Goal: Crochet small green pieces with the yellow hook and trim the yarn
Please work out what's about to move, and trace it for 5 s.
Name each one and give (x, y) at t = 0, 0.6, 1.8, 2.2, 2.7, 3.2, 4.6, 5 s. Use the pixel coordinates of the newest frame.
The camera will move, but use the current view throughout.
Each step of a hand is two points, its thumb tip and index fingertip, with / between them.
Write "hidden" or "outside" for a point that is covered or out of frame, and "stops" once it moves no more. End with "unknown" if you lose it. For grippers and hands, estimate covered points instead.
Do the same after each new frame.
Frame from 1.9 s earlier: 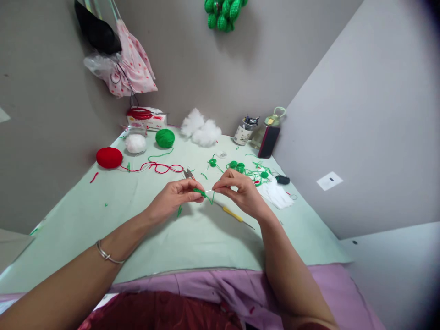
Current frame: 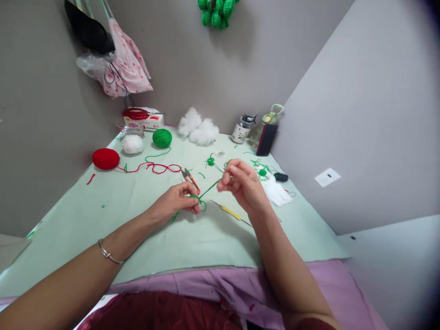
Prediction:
silver yarn needle: (226, 169) (219, 178) (206, 193) (204, 190) (208, 185) (213, 179) (206, 192) (204, 194)
left hand: (204, 201)/(195, 198) (200, 196)/(203, 194) (200, 197)/(205, 196) (199, 193)/(196, 192) (203, 199)/(194, 195) (200, 204)/(191, 197) (199, 196)/(202, 193) (200, 197)/(202, 196)
right hand: (230, 165)/(230, 169) (221, 178)/(220, 179) (209, 191)/(206, 194) (206, 188)/(201, 188) (197, 193)/(193, 197) (208, 175)/(209, 185) (211, 189)/(207, 194) (207, 192)/(203, 195)

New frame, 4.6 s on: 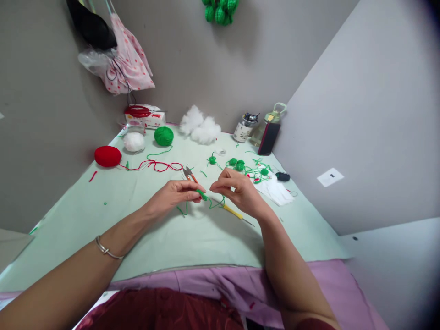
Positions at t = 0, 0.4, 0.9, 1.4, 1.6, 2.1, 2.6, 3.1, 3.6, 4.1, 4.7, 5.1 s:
small green crochet piece: (201, 194) (202, 196) (202, 194) (200, 197) (200, 199) (195, 196) (198, 192) (201, 190) (187, 174) (192, 182) (197, 191) (197, 191)
silver yarn needle: (208, 191) (206, 193) (205, 190) (209, 184) (211, 182) (215, 175) (232, 161) hidden hidden hidden (267, 153) (204, 187)
left hand: (201, 194)/(204, 192) (202, 196)/(204, 195) (201, 192)/(202, 193) (203, 198)/(196, 196) (201, 197)/(194, 195) (199, 196)/(190, 194) (200, 190)/(197, 191) (202, 188)/(197, 190) (189, 176)/(186, 178) (193, 179)/(191, 180) (198, 189)/(197, 187) (198, 188)/(199, 187)
right hand: (214, 188)/(209, 192) (209, 191)/(206, 194) (207, 189)/(204, 188) (202, 189)/(197, 192) (202, 191)/(195, 194) (215, 172)/(216, 180) (240, 162)/(236, 159) (203, 186)/(207, 196) (233, 170)/(234, 184) (220, 178)/(210, 178) (271, 148)/(271, 153) (210, 186)/(205, 187)

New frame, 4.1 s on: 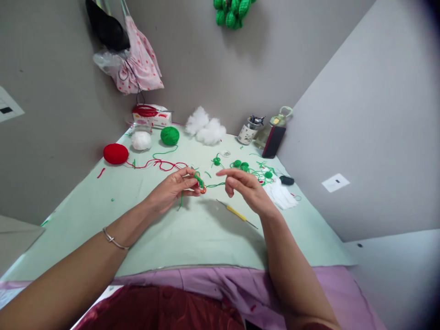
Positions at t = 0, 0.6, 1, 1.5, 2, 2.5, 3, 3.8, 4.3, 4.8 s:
small green crochet piece: (199, 182) (204, 191) (204, 191) (203, 191) (203, 192) (205, 196) (205, 193) (202, 190) stops
silver yarn needle: hidden (274, 156) (211, 187) (213, 186) (209, 189) (211, 188) (212, 187) (232, 171) (209, 185) (210, 188)
left hand: (200, 179)/(198, 180) (204, 189)/(204, 188) (204, 188)/(205, 187) (204, 187)/(206, 187) (205, 188)/(206, 190) (208, 189)/(208, 191) (209, 190)/(203, 191) (206, 185)/(207, 189) stops
right hand: (227, 179)/(217, 178) (279, 152)/(278, 156) (217, 187)/(212, 188) (220, 185)/(215, 188) (214, 187)/(210, 190) (207, 189)/(200, 187) (218, 185)/(214, 187) (236, 171)/(235, 173) (218, 186)/(213, 188) (216, 188)/(211, 190)

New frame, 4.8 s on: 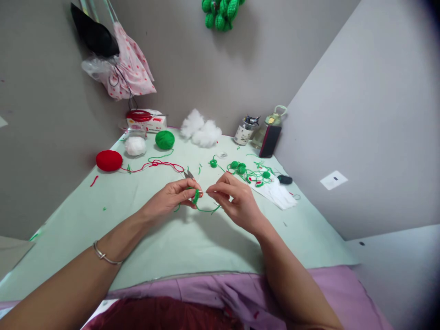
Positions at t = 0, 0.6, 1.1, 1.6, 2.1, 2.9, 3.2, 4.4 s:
silver yarn needle: (204, 192) (226, 178) (244, 166) (214, 185) (206, 189) stops
left hand: (200, 189)/(201, 195) (203, 195)/(201, 198) (202, 199)/(195, 199) (200, 191)/(202, 195) (199, 188)/(201, 192) stops
right hand: (211, 192)/(206, 195) (201, 194)/(196, 194) (251, 160)/(249, 167) (219, 184)/(215, 186) (215, 188)/(209, 192) (214, 189)/(207, 193) stops

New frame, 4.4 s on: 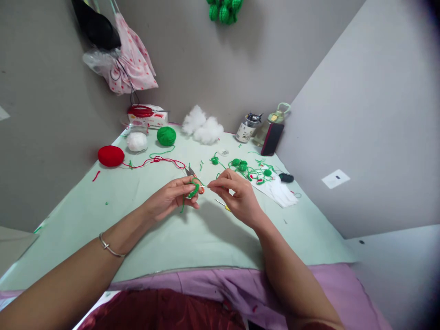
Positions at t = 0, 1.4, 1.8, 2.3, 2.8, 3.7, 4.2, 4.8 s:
silver yarn needle: (205, 186) (199, 189) (202, 187) (223, 167) (282, 156) (207, 189) (205, 189) (202, 186)
left hand: (199, 186)/(201, 191) (199, 187)/(195, 188) (203, 193)/(205, 191) (208, 198)/(206, 195) (207, 196)/(205, 196) (202, 188)/(202, 187) (203, 191)/(202, 190) (203, 186)/(200, 186)
right hand: (213, 186)/(207, 189) (199, 191)/(201, 191) (203, 185)/(201, 185) (224, 167)/(225, 173) (284, 151)/(283, 159) (215, 190)/(209, 192) (207, 189)/(205, 193) (201, 187)/(204, 190)

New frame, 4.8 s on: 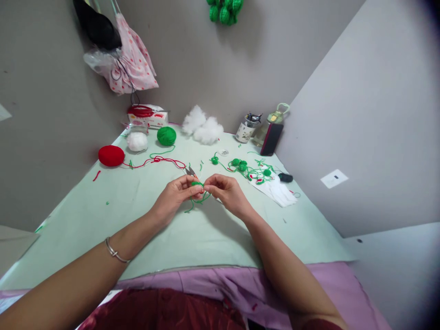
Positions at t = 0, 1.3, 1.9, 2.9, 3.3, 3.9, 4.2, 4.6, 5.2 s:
small green crochet piece: (197, 184) (203, 198) (193, 181) (186, 176) (186, 175) (187, 176) (189, 178) (190, 180) (194, 183)
yellow crochet hook: (236, 212) (236, 212) (230, 209) (217, 217) stops
orange thread snips: (192, 173) (192, 173) (192, 173) (196, 180) (198, 194) (212, 209) (222, 214) (220, 202) (208, 191)
silver yarn needle: (203, 186) (272, 153) (216, 202) hidden hidden hidden hidden hidden hidden
left hand: (204, 186)/(201, 186) (208, 202)/(203, 202) (199, 183)/(197, 181) (195, 178)/(190, 177) (193, 176)/(189, 174) (194, 178)/(189, 175) (197, 180)/(191, 177) (198, 181)/(191, 179) (202, 185)/(195, 182)
right hand: (202, 187)/(205, 190) (269, 151)/(267, 158) (228, 206)/(228, 209) (198, 199)/(195, 197) (208, 198)/(202, 197) (214, 215)/(216, 209) (215, 210)/(216, 207) (214, 199)/(218, 202) (205, 191)/(201, 200)

